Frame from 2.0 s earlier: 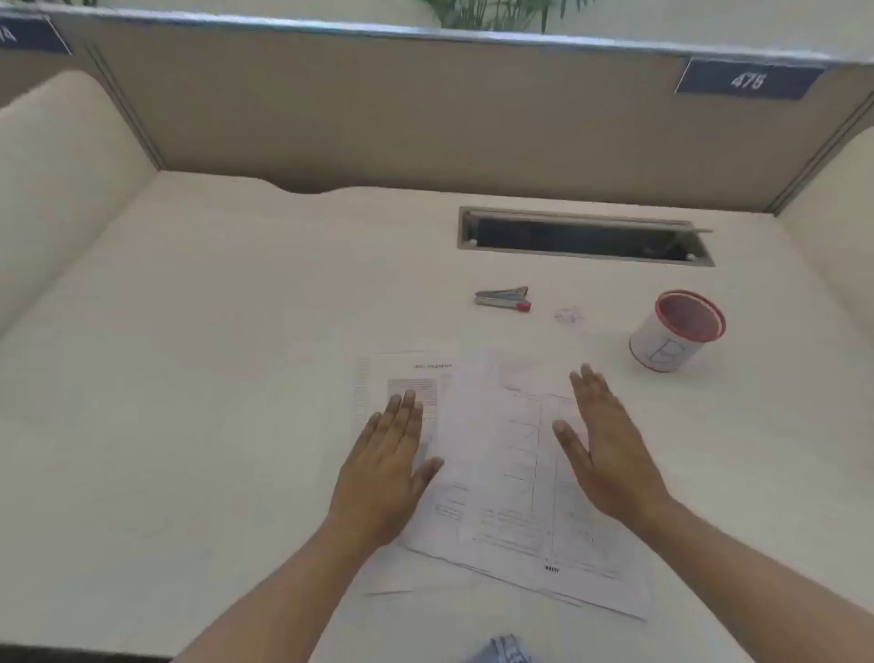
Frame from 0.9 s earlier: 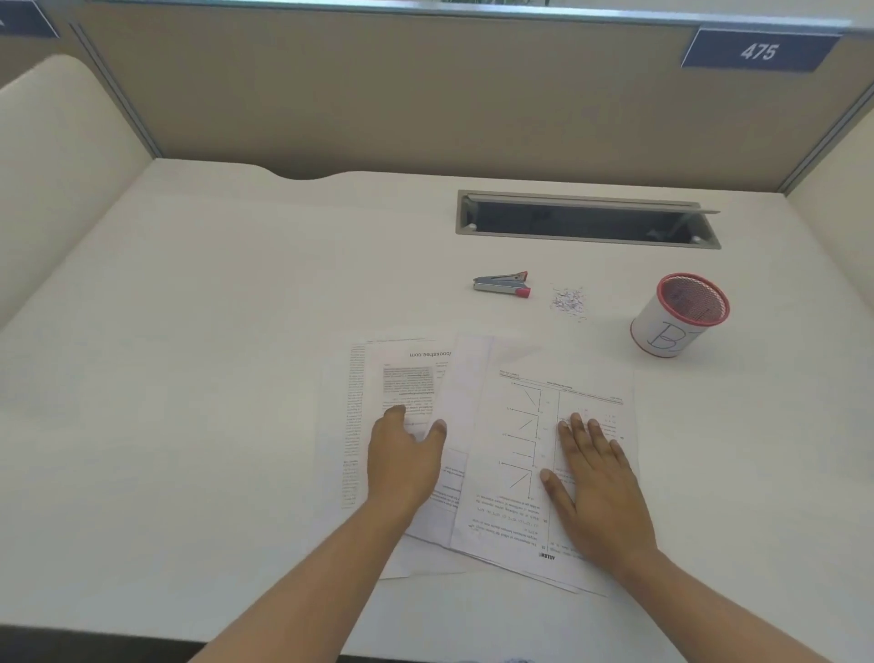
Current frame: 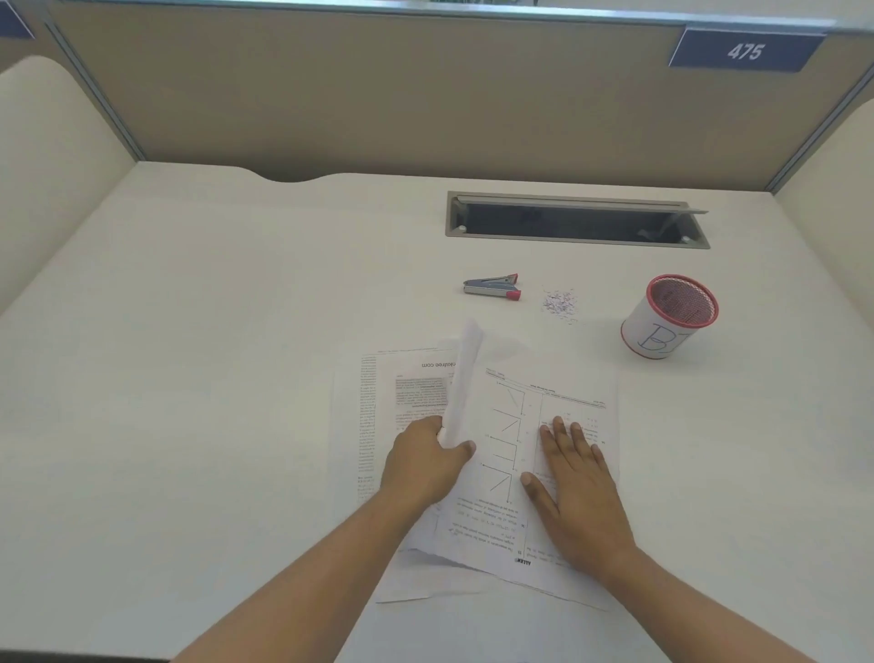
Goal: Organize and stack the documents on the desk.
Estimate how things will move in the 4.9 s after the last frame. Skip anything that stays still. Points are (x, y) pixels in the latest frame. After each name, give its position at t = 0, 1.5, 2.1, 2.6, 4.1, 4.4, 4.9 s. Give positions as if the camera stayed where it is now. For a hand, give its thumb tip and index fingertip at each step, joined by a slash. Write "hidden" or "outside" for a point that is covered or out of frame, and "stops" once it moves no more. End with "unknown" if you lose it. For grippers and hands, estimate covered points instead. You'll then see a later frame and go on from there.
stack of printed documents: (494, 465) (560, 454) (553, 463) (549, 462) (518, 443) (530, 406) (475, 360)
left hand: (473, 438)/(465, 432) (429, 470)/(370, 443) (405, 457)/(342, 421) (378, 460)/(304, 446) (399, 396)/(422, 396) (307, 356)/(321, 347) (307, 319)/(328, 312)
right hand: (531, 471)/(547, 422) (632, 476)/(618, 461) (630, 489)/(617, 474) (622, 486)/(608, 469) (580, 458)/(570, 449) (629, 452)/(625, 449) (622, 432)/(614, 430)

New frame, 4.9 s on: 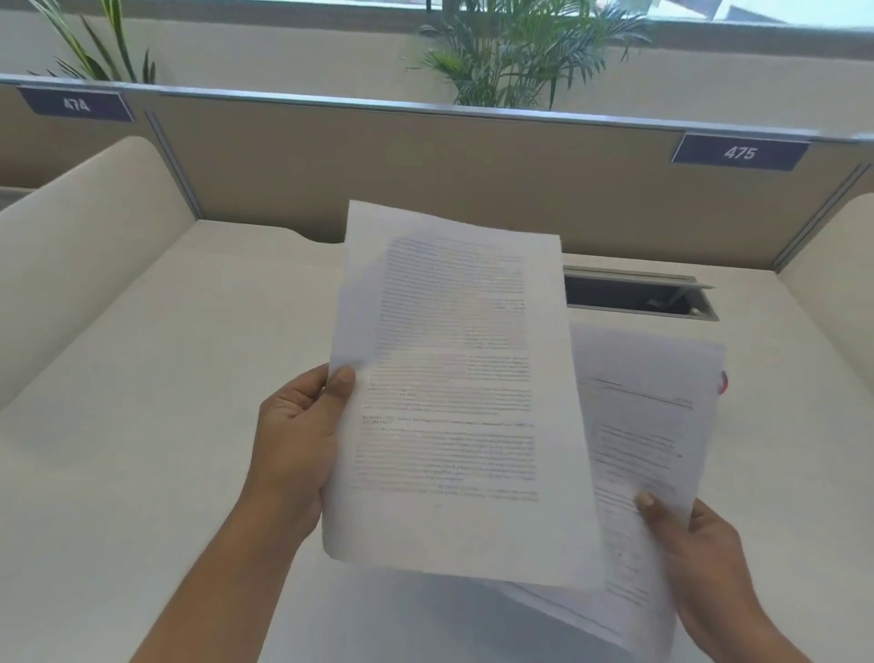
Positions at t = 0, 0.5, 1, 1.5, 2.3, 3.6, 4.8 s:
stack of printed documents: (498, 417) (515, 457) (515, 403) (528, 401) (535, 397) (545, 400) (531, 431)
left hand: (356, 372)/(372, 367) (443, 419)/(416, 397) (456, 417)/(461, 390) (481, 347)/(484, 338) (501, 348)/(460, 353) (491, 364)/(504, 358) (485, 383)/(490, 383)
right hand: (637, 496)/(630, 494) (562, 495)/(557, 471) (577, 424)/(559, 418) (576, 376)/(587, 347) (600, 382)/(601, 354) (604, 389)/(603, 362) (577, 418)/(570, 405)

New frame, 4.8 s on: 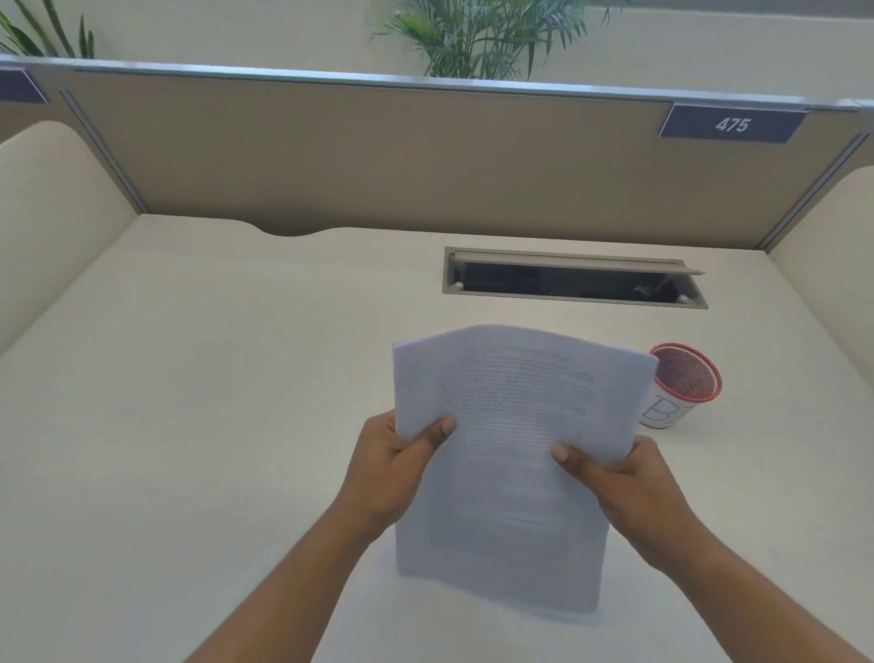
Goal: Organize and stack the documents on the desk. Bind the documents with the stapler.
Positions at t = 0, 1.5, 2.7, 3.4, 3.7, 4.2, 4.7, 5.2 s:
stack of printed documents: (508, 465) (452, 478) (451, 485) (453, 492) (453, 489) (454, 490) (453, 478) (456, 469)
small silver and red stapler: hidden (490, 330) (437, 371) (437, 378) (433, 378) (436, 374) (475, 341) (482, 352)
left hand: (453, 412)/(460, 410) (405, 390)/(409, 374) stops
right hand: (559, 447)/(551, 430) (498, 333)/(502, 319) (429, 392)/(417, 370) (428, 396)/(415, 376) (420, 391)/(417, 379) (424, 390)/(418, 375) (490, 353)/(482, 327) (502, 361)/(500, 343)

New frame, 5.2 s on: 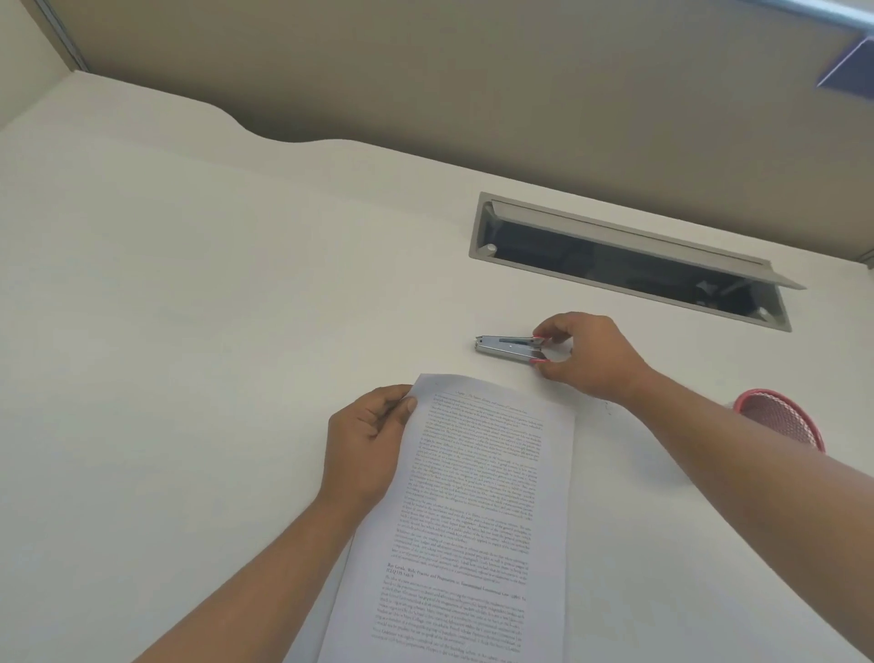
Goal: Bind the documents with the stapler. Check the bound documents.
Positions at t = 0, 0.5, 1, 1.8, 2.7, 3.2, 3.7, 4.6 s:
stack of printed documents: (462, 519) (468, 566) outside outside outside outside outside (411, 549)
left hand: (408, 399)/(422, 383) (419, 426)/(443, 413) outside outside outside outside outside (160, 413)/(163, 335)
right hand: (534, 367)/(534, 340) (558, 446)/(557, 434) outside unknown

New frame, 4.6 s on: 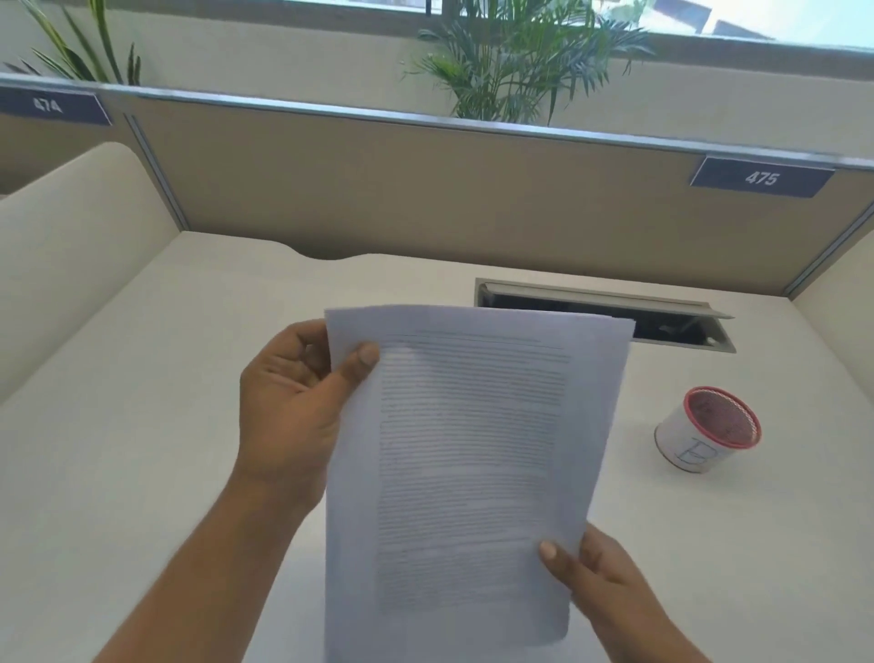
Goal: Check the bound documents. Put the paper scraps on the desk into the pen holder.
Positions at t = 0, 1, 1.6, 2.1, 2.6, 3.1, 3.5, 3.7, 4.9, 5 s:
stack of printed documents: (464, 472) (406, 344) stops
pile of tiny paper scraps: (589, 400) (589, 400) (589, 400) (589, 400) (585, 398) (580, 408) (591, 407) (617, 399) (718, 425) (718, 425)
left hand: (376, 346)/(362, 328) (350, 378)/(347, 369) (441, 436)/(423, 410) (493, 464)/(473, 435) stops
right hand: (538, 548)/(518, 513) (454, 378)/(473, 357) (499, 442)/(499, 422) (604, 463)/(607, 434) (586, 404)/(588, 384) (600, 407)/(588, 410) (600, 403)/(601, 408) (617, 393)/(622, 395) (749, 416)/(708, 412) (742, 413)/(709, 413)

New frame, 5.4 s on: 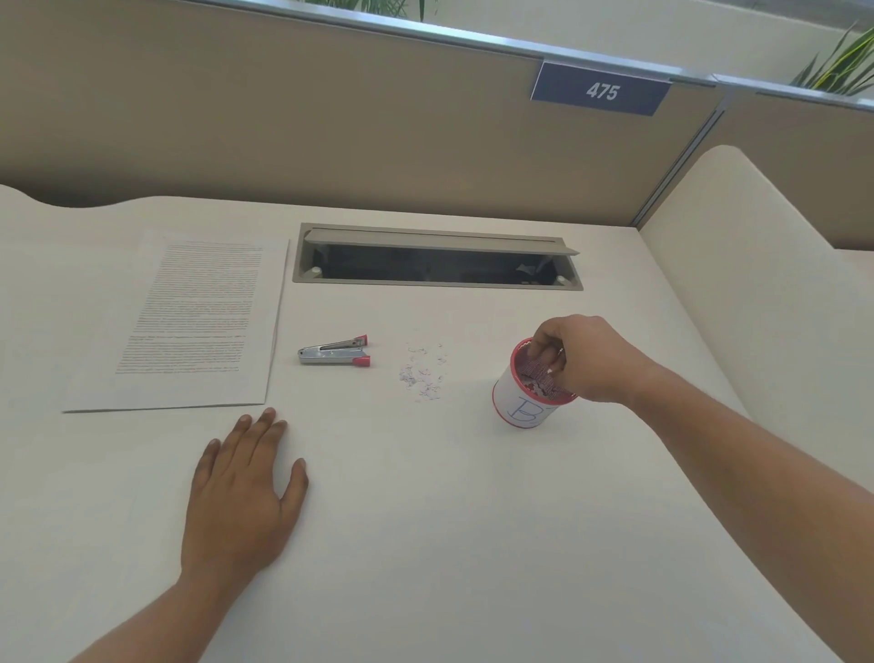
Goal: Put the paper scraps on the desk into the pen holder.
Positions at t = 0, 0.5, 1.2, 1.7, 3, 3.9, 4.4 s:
pile of tiny paper scraps: (541, 379) (535, 381) (419, 374) (419, 374) (406, 386) (421, 399) (406, 400)
right hand: (567, 371)/(533, 358) (558, 374)/(532, 362) (553, 359)/(522, 361) (446, 327)/(419, 313) (437, 378)/(415, 361) (434, 384)/(430, 371) (420, 394)/(411, 396)

